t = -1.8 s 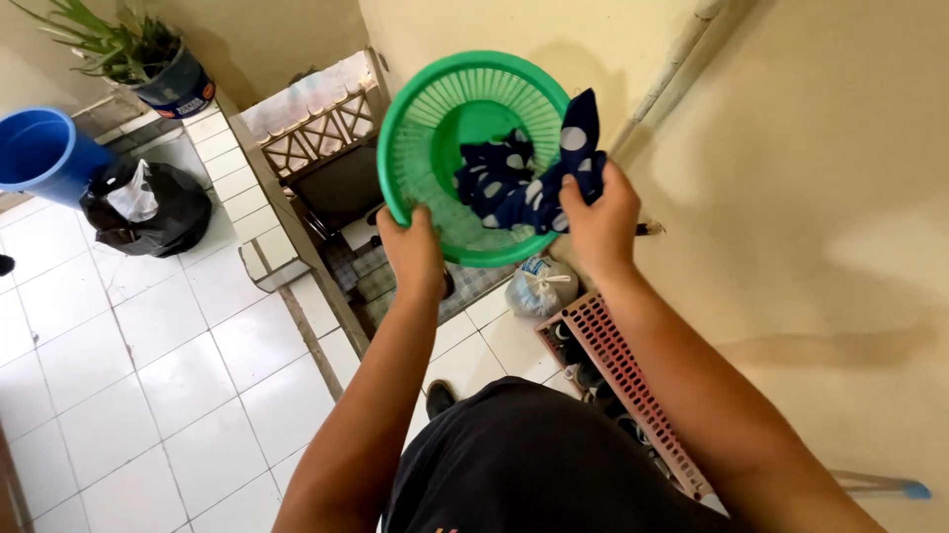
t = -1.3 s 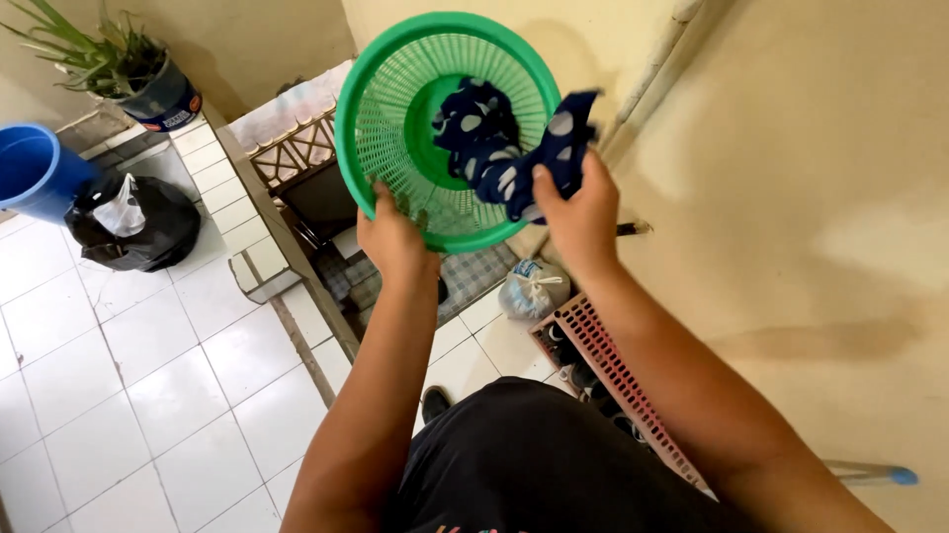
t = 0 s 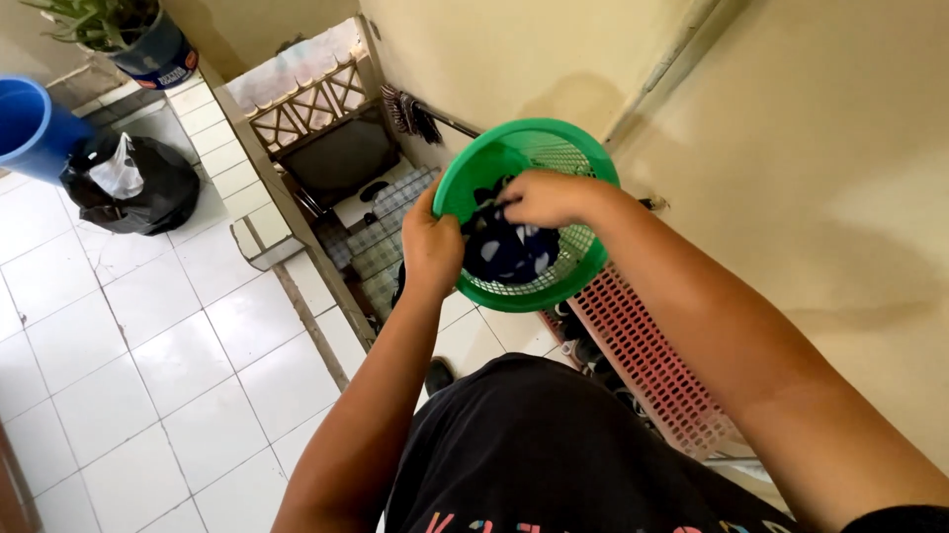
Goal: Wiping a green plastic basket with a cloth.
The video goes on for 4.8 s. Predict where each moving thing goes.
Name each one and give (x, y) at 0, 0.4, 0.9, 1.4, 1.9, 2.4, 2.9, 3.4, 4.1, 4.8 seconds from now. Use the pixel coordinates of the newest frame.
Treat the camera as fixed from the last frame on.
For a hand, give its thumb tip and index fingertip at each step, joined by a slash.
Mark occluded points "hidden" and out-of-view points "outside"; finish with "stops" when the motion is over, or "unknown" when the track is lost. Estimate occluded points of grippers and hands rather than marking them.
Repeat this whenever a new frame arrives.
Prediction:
green plastic basket: (525, 212) (506, 204) (503, 198) (487, 181) (450, 227) (508, 178) (526, 141) (478, 165) (511, 201) (517, 228)
navy polka-dot cloth: (510, 243) (535, 240) (504, 229) (489, 235) (596, 100) (587, 162) (592, 230) (537, 187) (579, 195) (549, 210)
left hand: (450, 222)/(454, 173) (433, 221)/(433, 166) (434, 219)/(425, 170) (427, 216)/(411, 161) (413, 229)/(391, 197) (417, 226)/(437, 210) (464, 176)/(411, 128) (495, 177)/(476, 184) (483, 202)/(478, 185) (491, 208)/(482, 206)
right hand: (508, 229)/(496, 218) (570, 236)/(539, 227) (522, 252)/(505, 241) (517, 270)/(505, 262) outside (607, 130)/(588, 98) (611, 142)/(599, 128) (563, 131)/(557, 119) (527, 206)/(530, 163) (521, 215)/(528, 180)

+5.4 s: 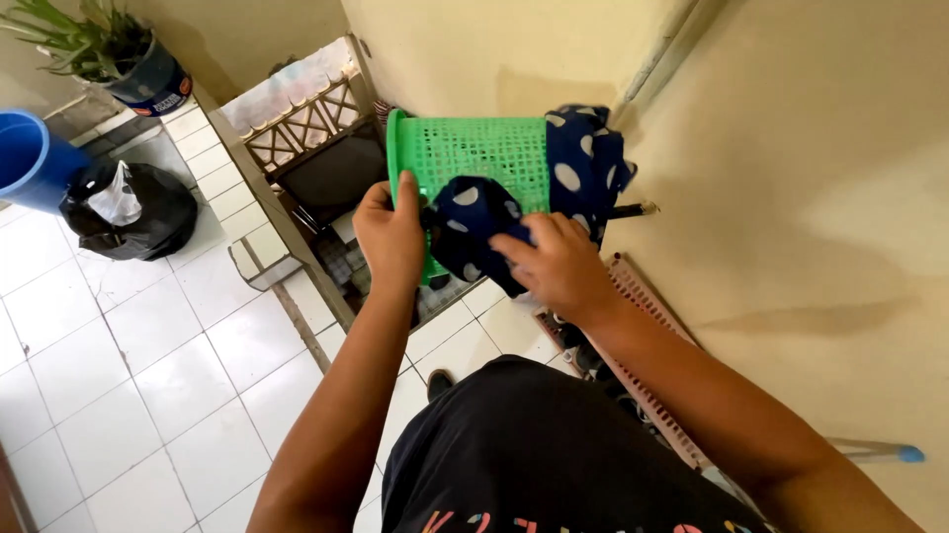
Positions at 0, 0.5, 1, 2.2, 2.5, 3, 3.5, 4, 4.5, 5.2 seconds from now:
green plastic basket: (482, 178) (469, 185) (460, 175) (467, 79) (472, 106) (492, 213) (501, 224) (451, 169) (476, 186) (415, 188)
navy polka-dot cloth: (534, 207) (534, 194) (554, 187) (476, 202) (577, 181) (516, 315) (517, 119) (567, 175) (612, 131) (600, 208)
left hand: (413, 176)/(420, 194) (477, 205)/(462, 206) (437, 186)/(432, 184) (390, 183)/(419, 168) (372, 185)/(407, 172) (397, 169)/(402, 190) (456, 189)/(441, 193) (396, 161)/(396, 189) (360, 182)/(383, 197) (347, 201)/(360, 218)
right hand: (523, 257)/(508, 225) (537, 193)/(540, 148) (579, 189)/(574, 154) (493, 229)/(487, 188) (552, 163)/(549, 140) (564, 153)/(550, 161) (517, 194)/(509, 179) (592, 167)/(583, 139) (598, 150)/(600, 125) (646, 191)/(641, 159)

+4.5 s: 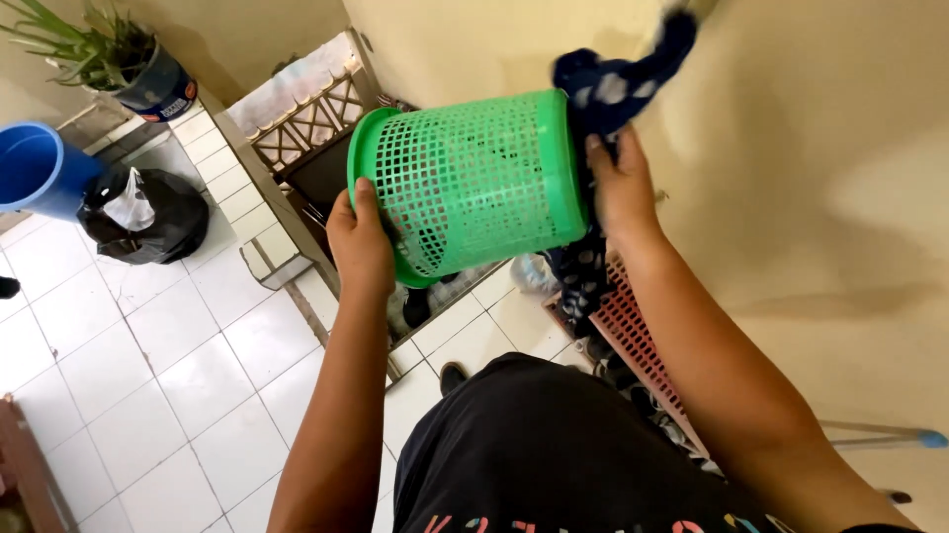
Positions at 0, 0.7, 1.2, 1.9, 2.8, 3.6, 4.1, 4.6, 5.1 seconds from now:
green plastic basket: (472, 185) (411, 189) (505, 235) (508, 225) (501, 208) (556, 209) (477, 158) (507, 229) (656, 375)
navy polka-dot cloth: (605, 126) (592, 205) (687, 239) (650, 283) stops
left hand: (355, 186)/(379, 200) (344, 205)/(358, 222) (475, 248)/(458, 245) (499, 308)/(518, 300) (455, 262)/(452, 239) (475, 255)/(456, 194) (441, 260)/(443, 201) (416, 228)/(437, 238) (588, 296)/(588, 267)
right hand: (594, 143)/(596, 117) (644, 183)/(638, 151) (727, 227)/(732, 203) (592, 248)/(590, 236) (541, 218)/(550, 184) (497, 231)/(496, 197) (566, 186)/(534, 185) (571, 248)/(550, 259) (737, 425)/(727, 398)

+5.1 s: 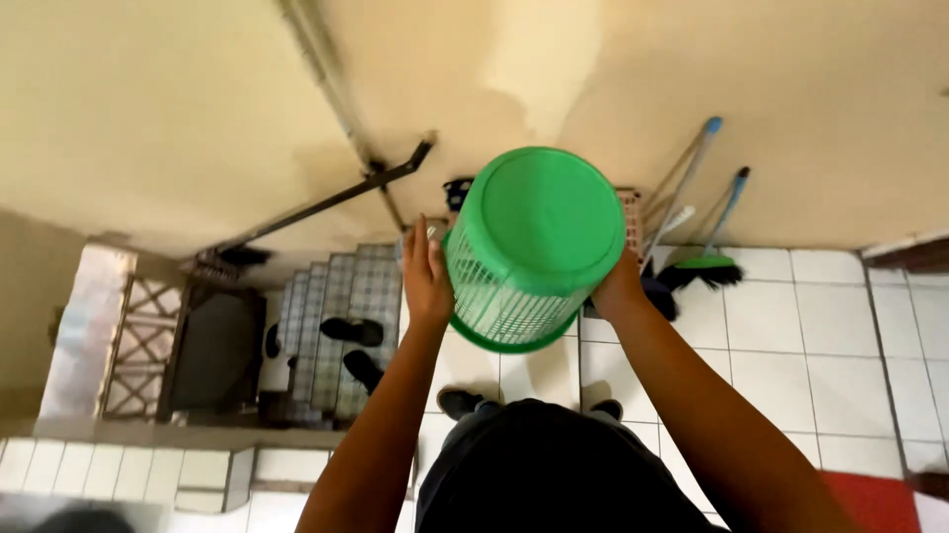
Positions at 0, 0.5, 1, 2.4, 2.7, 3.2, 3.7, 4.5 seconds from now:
green plastic basket: (531, 249) (881, 334) outside outside outside outside outside outside
left hand: (435, 246)/(418, 227) (858, 372)/(848, 245) outside outside outside outside outside outside
right hand: (603, 226)/(585, 216) outside outside outside outside outside outside outside

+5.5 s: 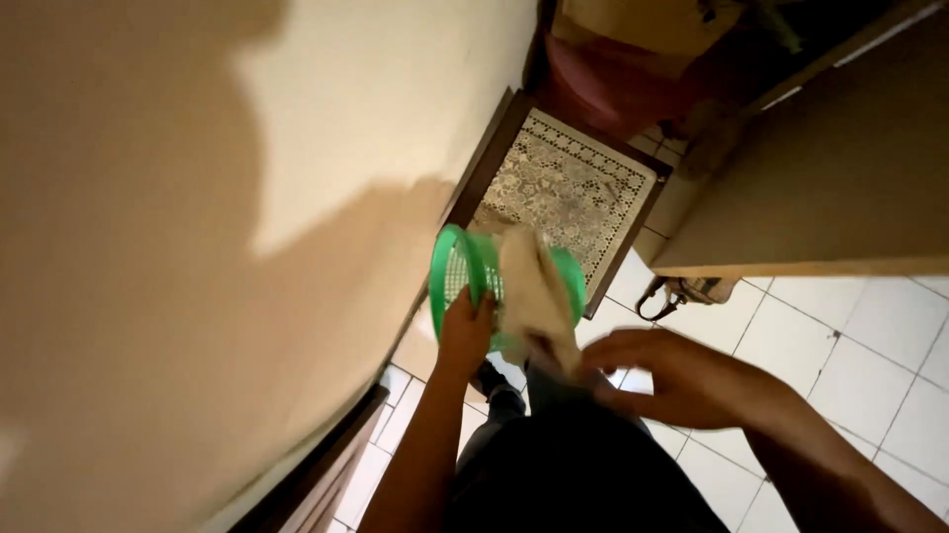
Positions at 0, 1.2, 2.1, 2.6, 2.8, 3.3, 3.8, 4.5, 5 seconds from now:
green plastic basket: (501, 290) (616, 221) (663, 321) (621, 147) (624, 161) (613, 233) (601, 215) (638, 268) (628, 158)
off-white cloth: (534, 299) (597, 252) (766, 210) (624, 246) (602, 284) (831, 189) (789, 175) (744, 190) (591, 222)
left hand: (491, 298)/(489, 297) (540, 240)/(548, 234) (547, 314)/(552, 300) (513, 239)/(513, 194) (548, 232)/(542, 204) (497, 257)/(514, 236) (493, 249)/(504, 227) (659, 310)/(632, 301) (493, 233)/(515, 207)
right hand: (604, 380)/(573, 351) (675, 352)/(654, 294) (693, 220)/(657, 199) (616, 274)/(606, 254) (609, 272)/(593, 257) (868, 254)/(896, 143) (816, 194)/(794, 186) (684, 243)/(705, 199) (604, 330)/(624, 277)

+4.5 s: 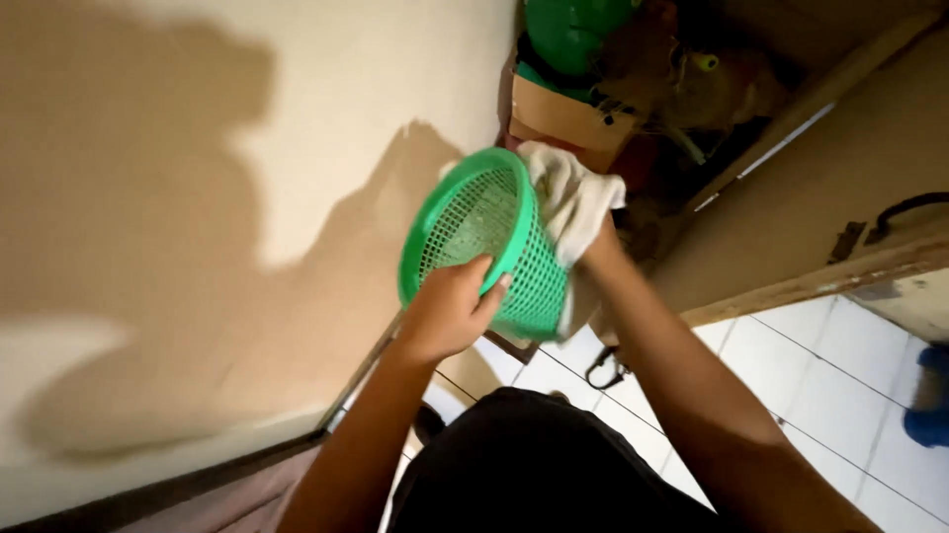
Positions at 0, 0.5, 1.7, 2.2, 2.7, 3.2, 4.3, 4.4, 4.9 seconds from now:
green plastic basket: (489, 246) (503, 185) (529, 264) (429, 234) (465, 235) (553, 285) (481, 156) (469, 141) (510, 270)
off-white cloth: (571, 204) (479, 229) hidden (609, 288) (532, 258) (540, 228) (530, 227) (579, 224) (559, 239)
left hand: (503, 276)/(489, 274) (403, 228)/(424, 215) (414, 231)/(438, 229) (422, 237)/(414, 240) (472, 251)/(461, 259) (494, 261)/(495, 258) (389, 216)/(417, 202) (379, 221)/(407, 197) (363, 223)/(406, 222)
right hand: (495, 209)/(507, 181) (467, 293)/(480, 251) (597, 246)/(589, 238) (623, 268)/(588, 256) (518, 205)/(519, 171) (520, 201)/(519, 171) (504, 286)/(505, 243) (549, 256)/(551, 224) (576, 208)/(560, 211)

